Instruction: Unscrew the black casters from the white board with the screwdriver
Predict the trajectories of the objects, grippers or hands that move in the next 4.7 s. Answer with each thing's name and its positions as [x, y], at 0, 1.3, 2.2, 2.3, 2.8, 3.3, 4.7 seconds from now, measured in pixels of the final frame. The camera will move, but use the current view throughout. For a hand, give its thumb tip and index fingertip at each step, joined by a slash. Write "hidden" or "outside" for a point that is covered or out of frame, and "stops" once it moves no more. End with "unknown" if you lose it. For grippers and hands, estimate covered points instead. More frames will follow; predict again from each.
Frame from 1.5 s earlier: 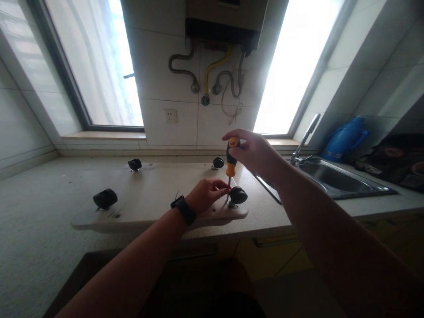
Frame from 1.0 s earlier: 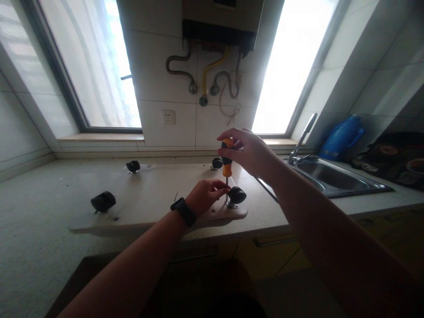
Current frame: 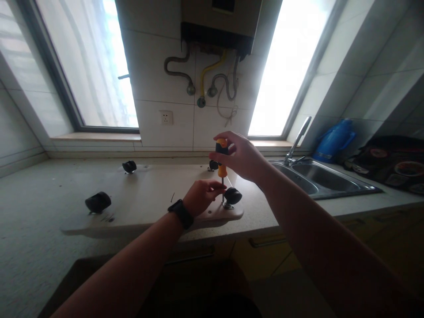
right hand: [211, 155]/[214, 141] [212, 151]/[215, 147] [211, 153]/[213, 140] [213, 153]/[214, 140] [220, 151]/[218, 139] [215, 151]/[222, 140] [217, 152]/[222, 141]

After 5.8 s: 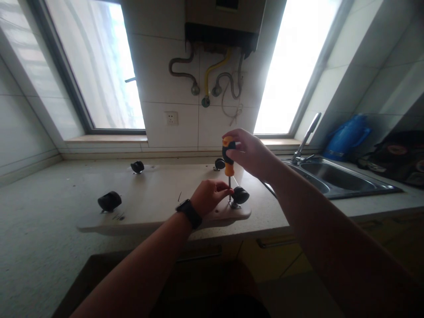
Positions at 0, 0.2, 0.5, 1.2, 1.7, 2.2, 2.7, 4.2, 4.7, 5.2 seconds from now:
orange and black screwdriver: [229, 164] [225, 166] [225, 162] [246, 153] [255, 149] [261, 152] [257, 158] [243, 173] stops
left hand: [235, 191]/[234, 194] [235, 191]/[230, 194] [235, 188]/[229, 190] [225, 180]/[230, 185] [228, 183]/[228, 179] [204, 188]/[206, 189] [207, 182]/[213, 179] [238, 199]/[239, 199] [240, 199]/[242, 197] [242, 193]/[244, 193]
right hand: [225, 153]/[222, 140] [215, 160]/[218, 143] [218, 153]/[222, 136] [251, 136]/[261, 128] [265, 133]/[273, 125] [270, 135]/[279, 126] [262, 144]/[271, 131] [241, 165]/[248, 147] [239, 168]/[259, 151] [242, 167]/[250, 146]

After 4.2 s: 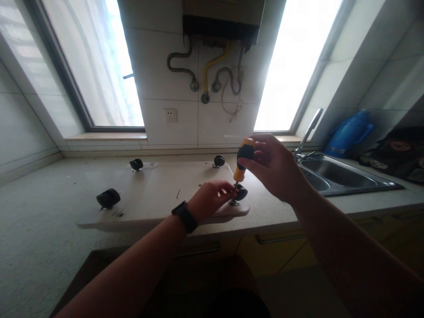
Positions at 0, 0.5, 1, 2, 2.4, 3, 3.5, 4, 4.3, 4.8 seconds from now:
left hand: [236, 195]/[237, 196] [239, 195]/[240, 193] [240, 190]/[242, 190] [241, 189]/[237, 187] [240, 186]/[244, 185] [245, 186]/[238, 188] [245, 186]/[239, 181] [247, 185]/[238, 187] [247, 185]/[237, 183] [246, 182]/[241, 184]
right hand: [239, 161]/[246, 143] [236, 164]/[257, 148] [240, 164]/[248, 142] [234, 157]/[238, 140] [242, 153]/[238, 134] [232, 151]/[238, 140] [238, 153]/[239, 136] [232, 150]/[242, 141] [234, 155]/[241, 138] [233, 151]/[235, 138]

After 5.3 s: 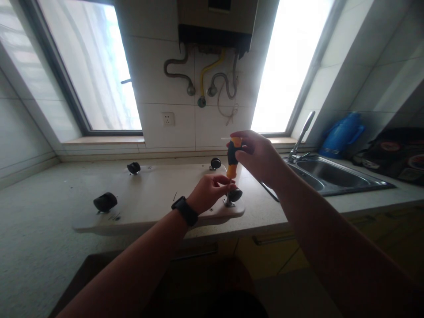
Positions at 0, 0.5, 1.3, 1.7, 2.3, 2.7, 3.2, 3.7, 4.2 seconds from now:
orange and black screwdriver: [232, 166] [232, 167] [239, 160] [237, 161] [237, 161] [240, 160] [239, 155] [232, 155] [239, 156]
left hand: [237, 186]/[235, 185] [240, 187]/[229, 188] [221, 186]/[223, 186] [228, 201]/[231, 192] [223, 201]/[228, 191] [220, 199]/[226, 188] [210, 191]/[215, 186] [203, 187]/[206, 184] [198, 185]/[200, 182]
right hand: [234, 155]/[230, 137] [222, 157]/[227, 137] [238, 147]/[242, 129] [236, 148]/[241, 131] [239, 146]/[244, 131] [243, 145]/[250, 129] [248, 139]/[255, 126] [242, 140]/[249, 128] [249, 142]/[257, 134]

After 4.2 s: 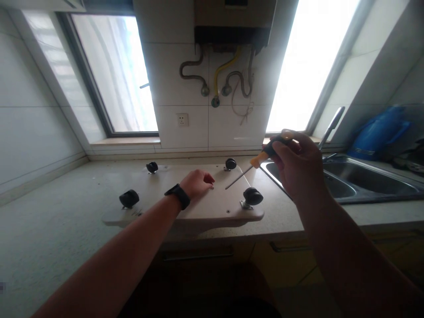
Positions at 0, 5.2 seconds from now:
left hand: [214, 186]/[215, 184] [210, 206]/[213, 198]

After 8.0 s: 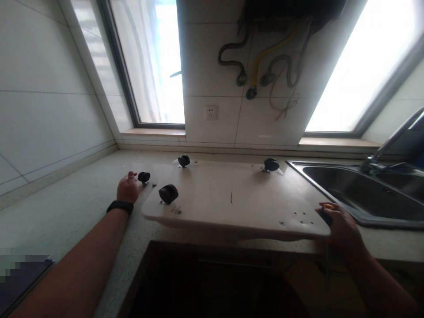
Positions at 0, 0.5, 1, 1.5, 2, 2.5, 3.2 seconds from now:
orange and black screwdriver: [327, 225] [330, 230] [328, 232] [327, 229] [337, 275] [289, 297] [328, 260]
white board: [229, 196] [229, 196] [229, 196] [223, 195] [228, 196] [233, 204] [231, 205]
left hand: [133, 172]/[138, 178] [131, 150]/[144, 149] [219, 208]/[225, 191] [230, 237]/[235, 204] [210, 227]/[223, 203] [182, 194]/[192, 174] [203, 205]/[193, 178]
right hand: [324, 208]/[322, 204] [326, 206]/[324, 204] [327, 202]/[320, 205] [318, 197]/[308, 202] [300, 206]/[290, 208] [288, 241]/[278, 237] [338, 225]/[319, 210]

